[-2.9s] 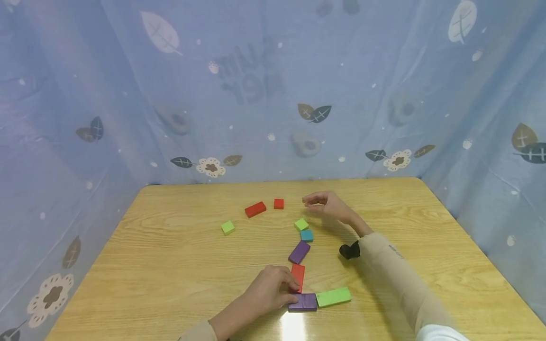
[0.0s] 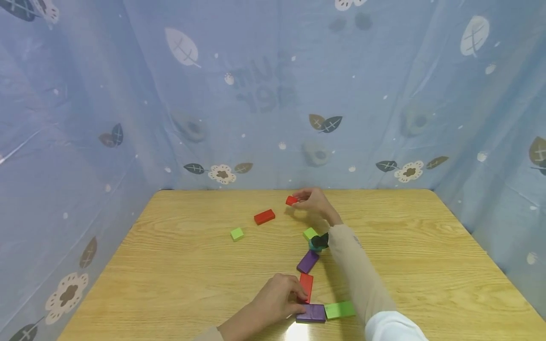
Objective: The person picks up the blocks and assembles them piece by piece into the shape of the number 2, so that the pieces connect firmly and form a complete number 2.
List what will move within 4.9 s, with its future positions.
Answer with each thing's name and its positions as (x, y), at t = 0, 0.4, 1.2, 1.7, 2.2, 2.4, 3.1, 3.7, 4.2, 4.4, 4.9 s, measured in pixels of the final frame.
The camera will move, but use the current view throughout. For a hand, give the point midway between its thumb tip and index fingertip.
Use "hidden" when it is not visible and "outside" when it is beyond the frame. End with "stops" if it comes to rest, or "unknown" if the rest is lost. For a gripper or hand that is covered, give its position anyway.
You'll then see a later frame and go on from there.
small red square block: (292, 201) (297, 201) (297, 214) (298, 224) stops
right hand: (295, 202) (301, 202) (299, 215) (302, 227) (302, 228) (302, 227) (306, 207) (287, 196) (278, 196) (275, 200) (274, 209)

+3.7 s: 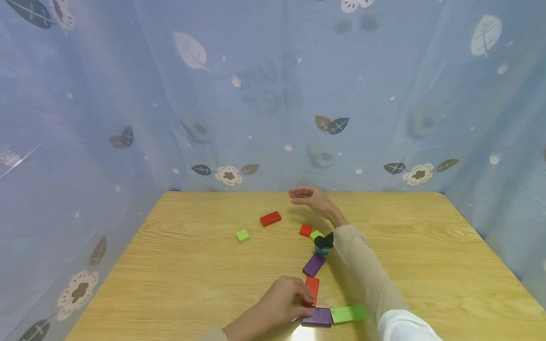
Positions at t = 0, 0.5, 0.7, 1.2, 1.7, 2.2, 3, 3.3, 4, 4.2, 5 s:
red rectangular block: (270, 219) (270, 219) (270, 219) (270, 219) (269, 218) (273, 212) (285, 209) (284, 212) (286, 218) (287, 222) (288, 230)
right hand: (292, 197) (284, 198) (281, 202) (280, 211) (277, 215) (281, 212) (292, 211) (292, 214) (294, 220) (295, 223) (295, 229)

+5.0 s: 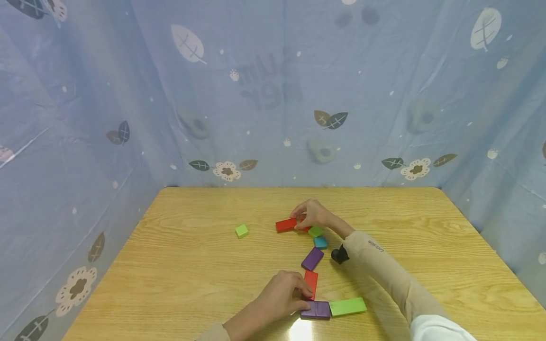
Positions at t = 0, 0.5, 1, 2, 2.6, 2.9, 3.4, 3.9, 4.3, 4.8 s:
right hand: (294, 225) (296, 227) (300, 215) (333, 214) (338, 230) (341, 239) (347, 255) (358, 276) (360, 286) (355, 291)

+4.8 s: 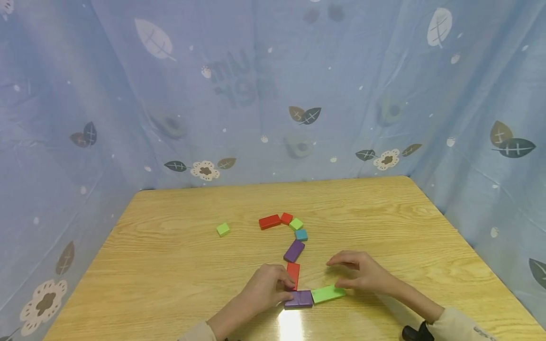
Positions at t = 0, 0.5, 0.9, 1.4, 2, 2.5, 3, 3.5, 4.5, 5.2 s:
small lime green square block: (223, 229) (223, 229) (223, 229) (223, 229) (223, 229) (223, 229) (223, 229) (224, 229) (242, 224) (251, 226)
left hand: (297, 296) (297, 296) (297, 296) (297, 296) (292, 242) (225, 211) (222, 223) (224, 231) (242, 225) (253, 227)
right hand: (334, 277) (332, 287) (333, 294) stops

